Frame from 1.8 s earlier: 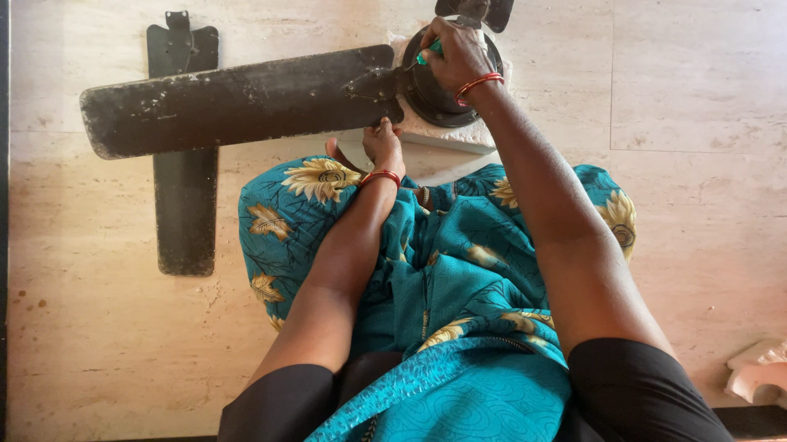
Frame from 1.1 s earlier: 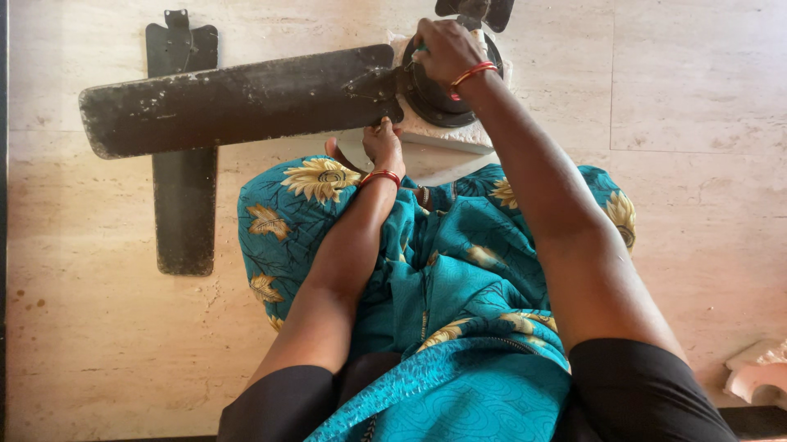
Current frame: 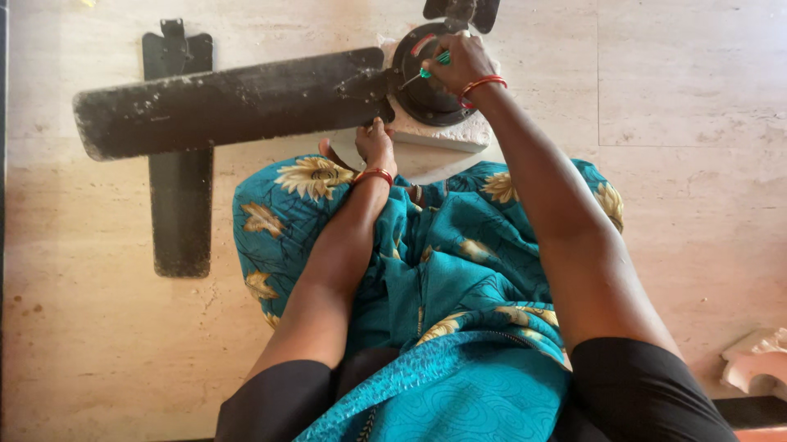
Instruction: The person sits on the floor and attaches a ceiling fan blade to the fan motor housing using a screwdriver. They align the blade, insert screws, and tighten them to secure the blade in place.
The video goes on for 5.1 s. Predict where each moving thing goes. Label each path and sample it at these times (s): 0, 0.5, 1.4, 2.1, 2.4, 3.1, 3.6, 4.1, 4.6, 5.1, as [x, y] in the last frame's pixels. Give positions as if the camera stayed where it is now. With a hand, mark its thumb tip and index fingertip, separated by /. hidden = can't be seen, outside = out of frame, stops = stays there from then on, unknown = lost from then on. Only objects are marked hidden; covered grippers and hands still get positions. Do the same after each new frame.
green-handled screwdriver: [428, 70] [422, 78] [415, 79] [417, 74] [416, 73] hidden hidden [433, 66] [513, 45] [499, 69]
black ceiling fan motor with attached blades: [439, 75] [439, 75] [439, 75] [439, 75] [439, 75] [439, 75] [439, 75] [439, 75] [438, 48] [440, 36]
white styrofoam block: [438, 98] [438, 98] [438, 98] [438, 98] [438, 98] [438, 98] [438, 98] [438, 98] [438, 71] [434, 61]
left hand: [379, 118]/[378, 122] [380, 119]/[381, 123] [381, 119]/[382, 122] [381, 118]/[381, 123] [381, 117]/[382, 123] [382, 116]/[383, 121] [382, 117]/[384, 122] [393, 120]/[390, 129] [383, 95]/[384, 104] [365, 71]/[370, 81]
right hand: [428, 66]/[441, 64] [424, 80]/[422, 72] [425, 71]/[409, 77] [433, 74]/[414, 76] [436, 70]/[415, 74] [428, 75]/[409, 78] [417, 76]/[407, 70] [432, 69]/[432, 59] [514, 51]/[517, 40] [501, 74]/[502, 63]

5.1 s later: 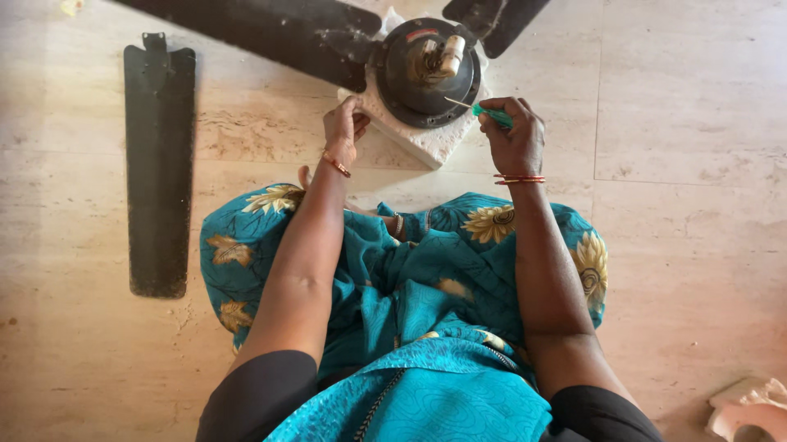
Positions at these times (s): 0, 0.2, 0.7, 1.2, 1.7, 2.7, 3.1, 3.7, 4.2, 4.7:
green-handled screwdriver: [481, 112] [479, 109] [498, 110] [525, 104] [496, 86] [470, 118] [470, 136] [465, 151] [479, 149] [463, 163]
black ceiling fan motor with attached blades: [428, 72] [428, 65] [426, 74] [426, 74] [426, 74] [425, 67] [438, 72] [448, 80] stops
black fan blade: [160, 169] [160, 169] [160, 169] [160, 169] [160, 169] [160, 169] [160, 169] [160, 169] [167, 159] [172, 155]
left hand: [357, 98]/[361, 107] [379, 98]/[376, 101] [178, 105]/[150, 88] [281, 80]/[277, 73] [393, 113]/[364, 107] [400, 155]/[353, 89] [387, 152]/[359, 87] [354, 106]/[330, 70] [191, 243]/[131, 232] [200, 215]/[131, 212]
right hand: [483, 116]/[484, 106] [480, 113]/[481, 103] [499, 112]/[501, 101] [531, 107]/[536, 100] [502, 89]/[502, 92] [469, 122]/[474, 109] [465, 143]/[463, 134] [465, 164]/[464, 147] [476, 157]/[478, 144] [460, 171]/[463, 156]

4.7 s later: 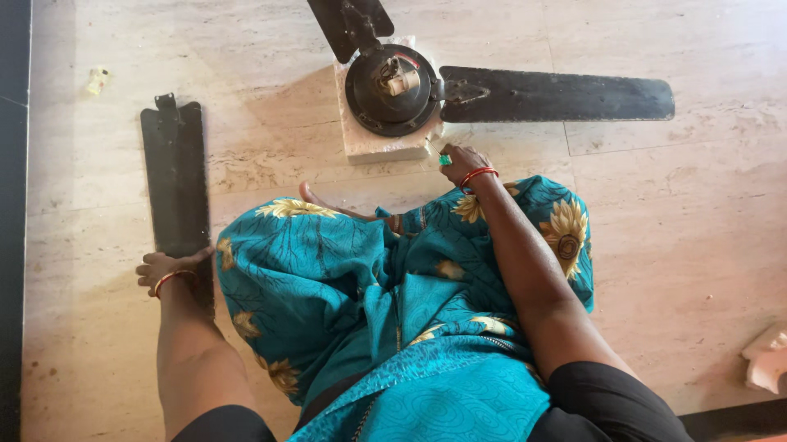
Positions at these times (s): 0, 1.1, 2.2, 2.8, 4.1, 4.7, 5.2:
green-handled screwdriver: [445, 160] [457, 116] [467, 118] [479, 117] [483, 165] stops
black fan blade: [178, 203] [246, 109] [303, 146] [283, 148] [291, 136] [281, 141] [272, 144]
left hand: [213, 253]/[155, 261] [191, 115]/[171, 136] [371, 183]/[348, 90] [353, 180]/[352, 104] [346, 156]/[330, 81] [339, 148]/[313, 78] [335, 146]/[307, 84]
right hand: [443, 168]/[444, 153] [443, 120]/[446, 118] [448, 107]/[446, 111] [467, 106]/[468, 108] [414, 213]/[408, 212] [461, 196]/[459, 197] [434, 198]/[432, 192]

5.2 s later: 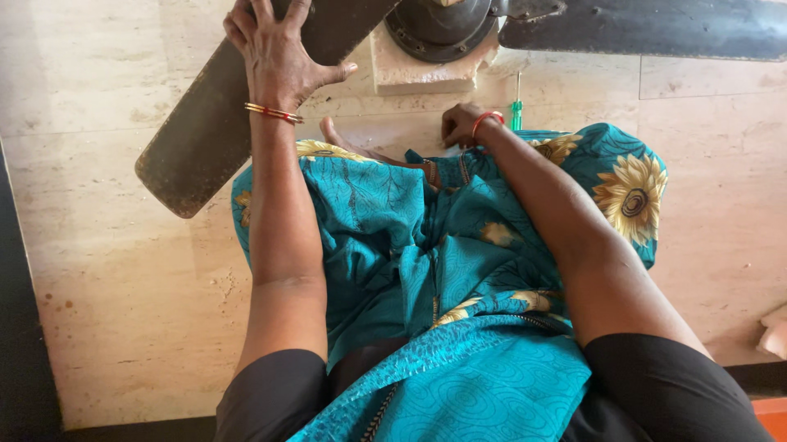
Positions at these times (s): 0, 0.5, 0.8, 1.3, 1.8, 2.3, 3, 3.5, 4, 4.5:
black fan blade: [264, 71] [269, 70] [270, 76] [271, 74] [273, 74] [272, 77] [274, 77] [274, 76] [256, 98] [251, 88]
small dark screw: hidden [458, 102] [458, 102] [458, 102] [458, 102] [458, 102] [458, 102] [458, 102] [462, 84] hidden
left hand: [343, 73]/outside [343, 74]/outside [345, 80]/outside [343, 79]/outside [344, 83]/outside [346, 83]/outside [347, 85]/outside [348, 85]/outside [342, 116]/[320, 15] [331, 96]/outside
right hand: [450, 142]/[449, 135] [449, 156]/[452, 160] [429, 149]/[429, 160] [421, 164]/[427, 156] [428, 130]/[428, 137] [449, 153]/[451, 144] [419, 143]/[420, 153] [458, 100]/[457, 100] [439, 114]/[434, 109] [414, 123]/[410, 115]

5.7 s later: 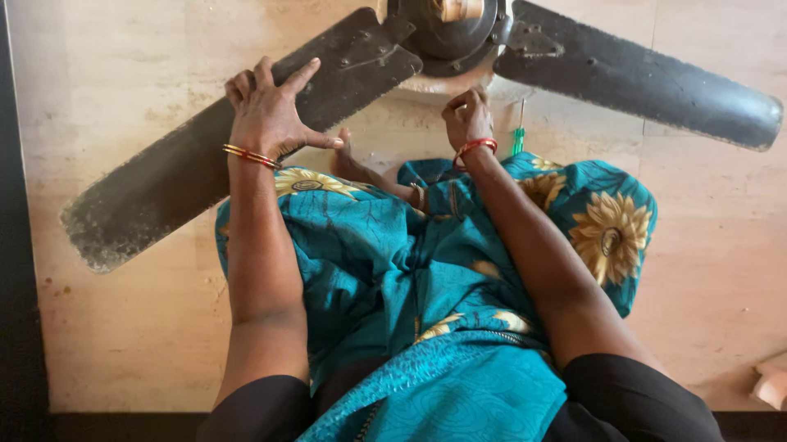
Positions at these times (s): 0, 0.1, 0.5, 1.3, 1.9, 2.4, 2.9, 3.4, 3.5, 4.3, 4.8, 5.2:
black fan blade: [240, 144] [234, 149] [240, 139] [268, 151] [242, 132] [238, 128] [240, 128] [238, 126] [237, 127] [241, 127] [246, 131] [248, 131]
white styrofoam block: [440, 49] [446, 46] [439, 31] stops
small dark screw: hidden hidden hidden hidden [423, 104] [416, 111] [413, 112] [414, 111] [414, 110] [410, 31] [392, 30] hidden
left hand: [337, 154]/[313, 64] [330, 151]/[302, 61] [327, 142]/[295, 54] [373, 164]/[355, 66] [335, 148]/[316, 41] [336, 142]/[327, 44] [341, 139]/[330, 42] [339, 135]/[329, 38] [338, 134]/[330, 38] [343, 134]/[334, 39] [345, 137]/[337, 41] [349, 139]/[339, 41]
right hand: [444, 114]/[450, 110] [439, 117]/[444, 113] [429, 135]/[433, 127] [431, 106]/[427, 103] [431, 107]/[428, 107] [422, 109]/[422, 107] [418, 110]/[418, 107] [418, 109]/[418, 104] [419, 108]/[420, 102] [415, 34]/[412, 21] [400, 30]/[396, 31] [405, 33]/[396, 37]

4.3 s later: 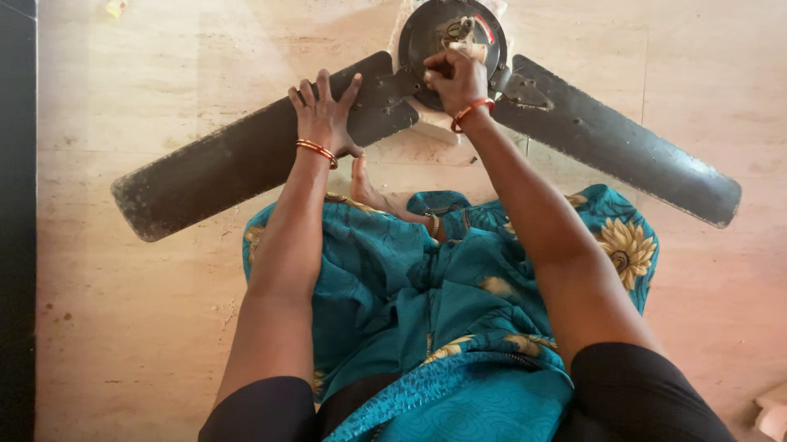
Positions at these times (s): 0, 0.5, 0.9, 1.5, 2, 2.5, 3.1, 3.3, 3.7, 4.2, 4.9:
small dark screw: [425, 71] [409, 69] hidden hidden hidden hidden hidden hidden hidden hidden hidden
right hand: [429, 74]/[427, 63] [415, 70]/[411, 71] [419, 73]/[411, 76] [411, 68]/[415, 66] [412, 73]/[415, 72] [411, 72]/[413, 68] [409, 71]/[413, 70] [411, 73]/[410, 70] [413, 71]/[411, 69] [402, 77]/[412, 67] [402, 72]/[417, 66]

